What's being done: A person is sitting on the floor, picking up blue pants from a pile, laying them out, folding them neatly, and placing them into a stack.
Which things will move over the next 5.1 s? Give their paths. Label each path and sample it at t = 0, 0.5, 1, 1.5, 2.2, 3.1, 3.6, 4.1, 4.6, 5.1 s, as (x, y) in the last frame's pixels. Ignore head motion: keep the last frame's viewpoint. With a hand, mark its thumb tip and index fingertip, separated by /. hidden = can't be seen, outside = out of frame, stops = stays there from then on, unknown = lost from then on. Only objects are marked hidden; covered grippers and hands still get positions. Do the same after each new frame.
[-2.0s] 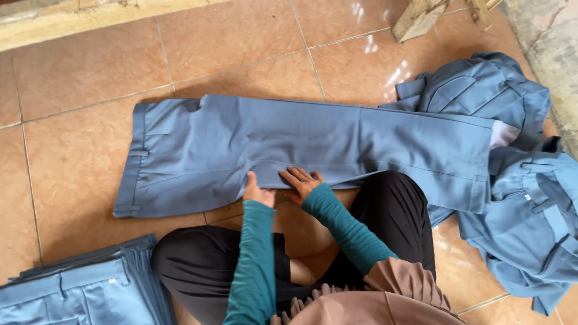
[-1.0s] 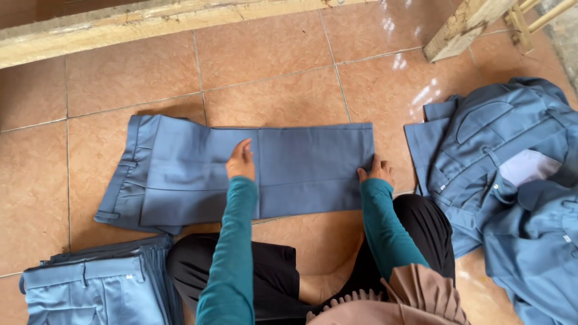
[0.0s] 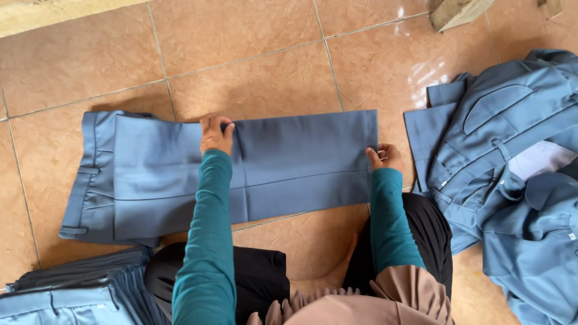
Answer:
blue pants: (230, 172) (230, 171) (264, 168) (284, 166) (225, 167) (219, 164) (225, 169) (263, 191) (248, 232) (264, 186)
left hand: (232, 127)/(227, 126) (231, 175)/(230, 166) (309, 166)/(301, 159) (362, 153)/(358, 147) (250, 169)/(234, 150) (258, 162)/(243, 147) (251, 186)/(236, 171) (293, 203)/(290, 184) (314, 291)/(304, 255) (335, 249)/(331, 238)
right hand: (366, 151)/(375, 151) (357, 168)/(374, 163) (434, 155)/(434, 141) (412, 147)/(420, 128) (289, 163)/(290, 148) (321, 161)/(327, 140) (359, 161)/(366, 154) (407, 193)/(412, 188) (350, 169)/(366, 149) (278, 214)/(279, 198)

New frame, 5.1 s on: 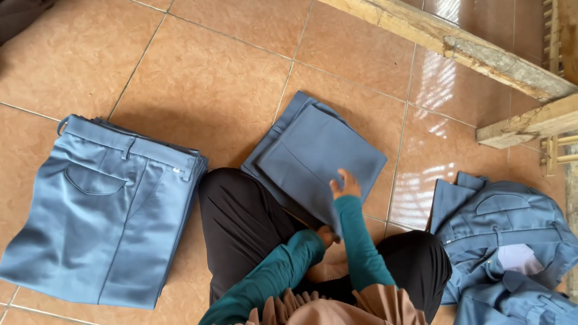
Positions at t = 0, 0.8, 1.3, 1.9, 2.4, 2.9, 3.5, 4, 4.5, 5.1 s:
blue pants: (316, 161) (350, 161) (345, 166) (345, 166) (345, 166) (363, 158) (368, 157) (363, 158) (368, 142) (368, 142)
left hand: (346, 240)/(339, 234) (314, 163)/(308, 161) (338, 171)/(337, 152) (340, 176)/(343, 157) (340, 173)/(344, 153) (340, 175)/(343, 156) (341, 174)/(344, 156) (341, 174)/(344, 156) (347, 170)/(346, 155) (347, 169)/(347, 154)
right hand: (334, 179)/(341, 169) (369, 192)/(380, 181) (351, 184)/(363, 170) (389, 186)/(408, 184) (375, 158)/(387, 147) (393, 131)/(396, 125) (411, 157)/(412, 156) (406, 136)/(408, 129) (385, 157)/(398, 147) (388, 193)/(406, 187)

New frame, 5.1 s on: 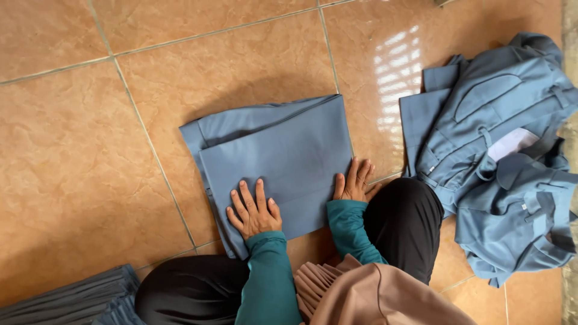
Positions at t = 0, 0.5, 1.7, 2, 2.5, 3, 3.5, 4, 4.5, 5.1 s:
blue pants: (271, 167) (271, 167) (267, 157) (273, 167) (247, 218) (248, 141) (253, 150) (256, 148) (257, 158) (264, 153)
left hand: (270, 200)/(260, 180) (271, 201)/(261, 181) (235, 199)/(196, 200) (239, 208)/(205, 209) (243, 297)/(235, 269) (277, 203)/(262, 183) (204, 206)/(187, 200) (206, 195)/(182, 191) (209, 179)/(179, 167) (277, 169)/(270, 151)
right hand: (333, 178)/(350, 160) (325, 183)/(337, 164) (323, 178)/(334, 151) (320, 228)/(327, 185) (316, 221)/(303, 195) (305, 185)/(310, 168) (321, 192)/(325, 171) (322, 177)/(328, 161) (326, 160)/(329, 157) (318, 162)/(327, 139)

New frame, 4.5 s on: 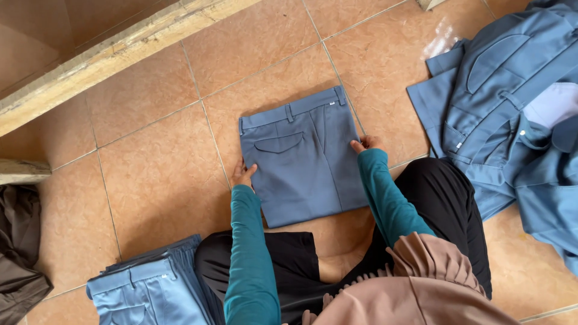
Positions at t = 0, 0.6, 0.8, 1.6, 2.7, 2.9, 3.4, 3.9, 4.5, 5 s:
blue pants: (305, 158) (313, 155) (313, 155) (313, 155) (313, 155) (313, 155) (316, 166) (321, 163) (280, 171) (158, 305)
left hand: (258, 163)/(241, 158) (299, 144)/(288, 128) (291, 149)/(279, 134) (289, 173)/(277, 160) (303, 195)/(289, 183) (276, 190)/(256, 185) (285, 176)/(264, 185) (284, 173)/(270, 179) (225, 185)/(216, 185) outside
right hand: (351, 142)/(358, 141) (331, 134)/(338, 117) (330, 134)/(338, 116) (332, 133)/(339, 115) (344, 181)/(352, 162) (355, 171)/(361, 159) (354, 161)/(366, 151) (353, 158)/(364, 146) (301, 171)/(308, 146) (181, 314)/(180, 280)

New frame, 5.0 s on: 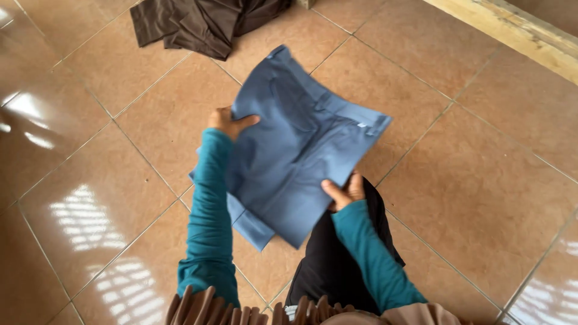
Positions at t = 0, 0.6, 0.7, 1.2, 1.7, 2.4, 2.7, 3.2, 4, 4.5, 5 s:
blue pants: (294, 149) (263, 169) (263, 169) (264, 160) stops
left hand: (261, 121)/(244, 117) (227, 146)/(215, 144) (228, 145)/(216, 143) (237, 150)/(213, 130) (302, 161)/(291, 144) (321, 159)/(310, 139) (351, 165)/(343, 143) (360, 168)/(359, 145) (460, 256)/(477, 238) outside outside
right hand: (321, 180)/(342, 162) (278, 201)/(299, 185) (276, 201)/(297, 184) (316, 187)/(334, 169) (306, 157)/(306, 139) (324, 157)/(328, 136) (353, 164)/(361, 142) (362, 167)/(373, 145) (465, 256)/(491, 249) outside outside

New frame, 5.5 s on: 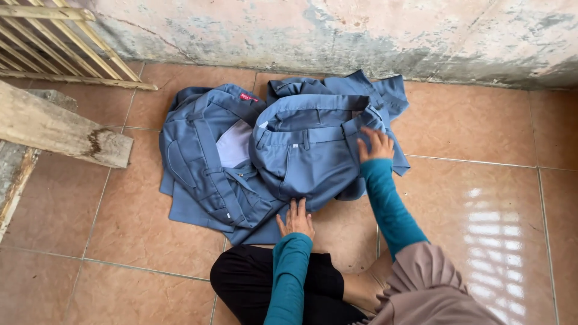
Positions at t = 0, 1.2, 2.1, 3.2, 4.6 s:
blue pants: (321, 149) (331, 147) (310, 148) (229, 227) (200, 273)
left hand: (308, 214)/(303, 198) (295, 174)/(284, 171) (213, 191)/(214, 188) outside outside
right hand: (356, 143)/(361, 129) (340, 152)/(356, 136) (229, 214)/(228, 193) (211, 324)/outside (217, 321)/outside

